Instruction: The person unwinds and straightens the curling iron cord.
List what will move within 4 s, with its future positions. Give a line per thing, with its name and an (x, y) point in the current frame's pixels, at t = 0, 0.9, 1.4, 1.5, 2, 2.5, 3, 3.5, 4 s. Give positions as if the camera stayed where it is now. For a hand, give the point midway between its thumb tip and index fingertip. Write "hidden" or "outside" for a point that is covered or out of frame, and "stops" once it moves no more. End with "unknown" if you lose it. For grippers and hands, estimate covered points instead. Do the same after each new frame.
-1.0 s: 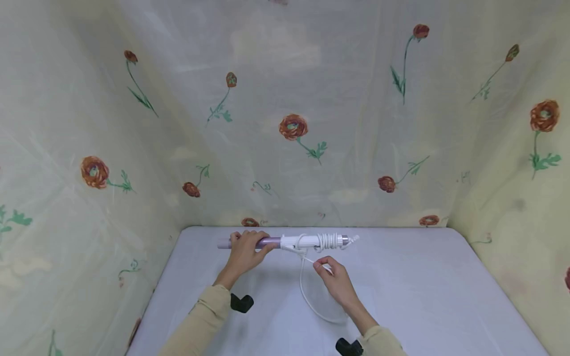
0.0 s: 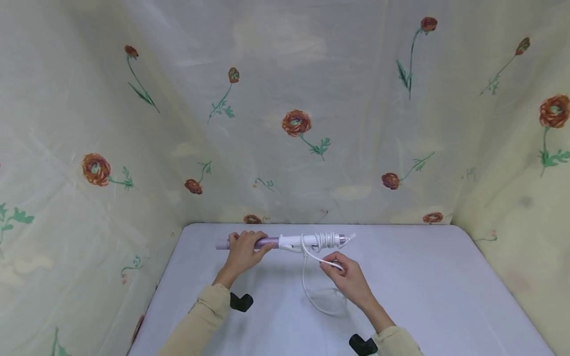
right hand: (330, 259) (339, 234) (347, 228) (347, 231) (332, 258) (324, 263) (312, 274) (316, 270) (319, 272)

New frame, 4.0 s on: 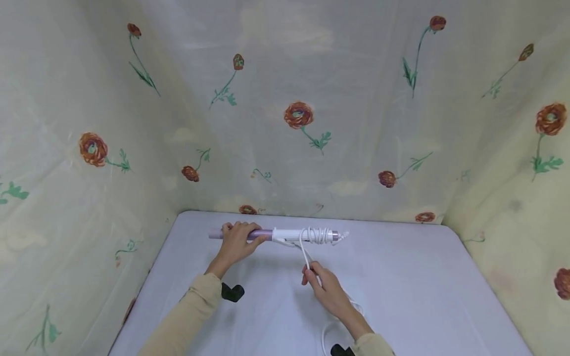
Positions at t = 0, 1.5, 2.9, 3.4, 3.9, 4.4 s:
right hand: (314, 265) (339, 233) (327, 250) (321, 253) (324, 257) (331, 254)

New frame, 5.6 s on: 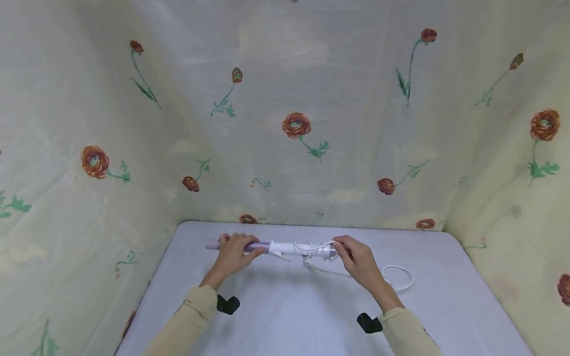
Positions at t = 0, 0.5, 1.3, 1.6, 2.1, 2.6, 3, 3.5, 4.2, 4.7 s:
right hand: (340, 241) (344, 234) (333, 262) (327, 267) (324, 257) (324, 265) (327, 269) (335, 247) (343, 237) (339, 247)

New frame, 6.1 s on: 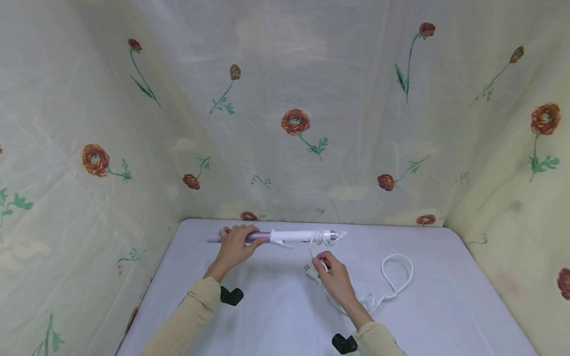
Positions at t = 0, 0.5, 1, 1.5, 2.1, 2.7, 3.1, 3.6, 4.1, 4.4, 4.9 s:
white and purple curling iron with cord: (279, 236) (277, 241) (274, 247) (276, 251) (278, 239) (279, 240) (283, 240) (278, 238) (278, 242) (277, 244) (272, 246)
right hand: (323, 254) (321, 256) (330, 239) (340, 229) (334, 249) (319, 257) (316, 259) (322, 257) (329, 247) (331, 234) (335, 225)

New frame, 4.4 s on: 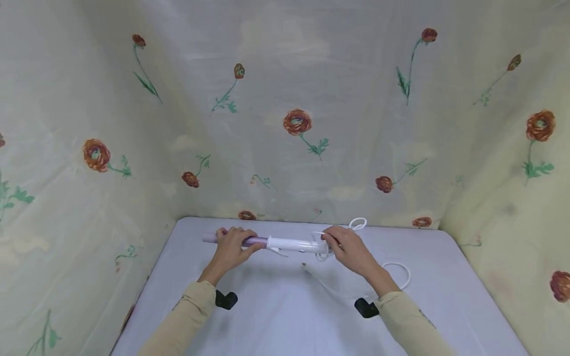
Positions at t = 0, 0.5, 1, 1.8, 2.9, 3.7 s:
white and purple curling iron with cord: (276, 243) (271, 245) (271, 235) (279, 234) (265, 252) (277, 221)
left hand: (273, 237) (270, 238) (268, 231) (276, 230) (264, 244) (275, 219)
right hand: (331, 234) (335, 225) (331, 240) (319, 262) (345, 231) (324, 268)

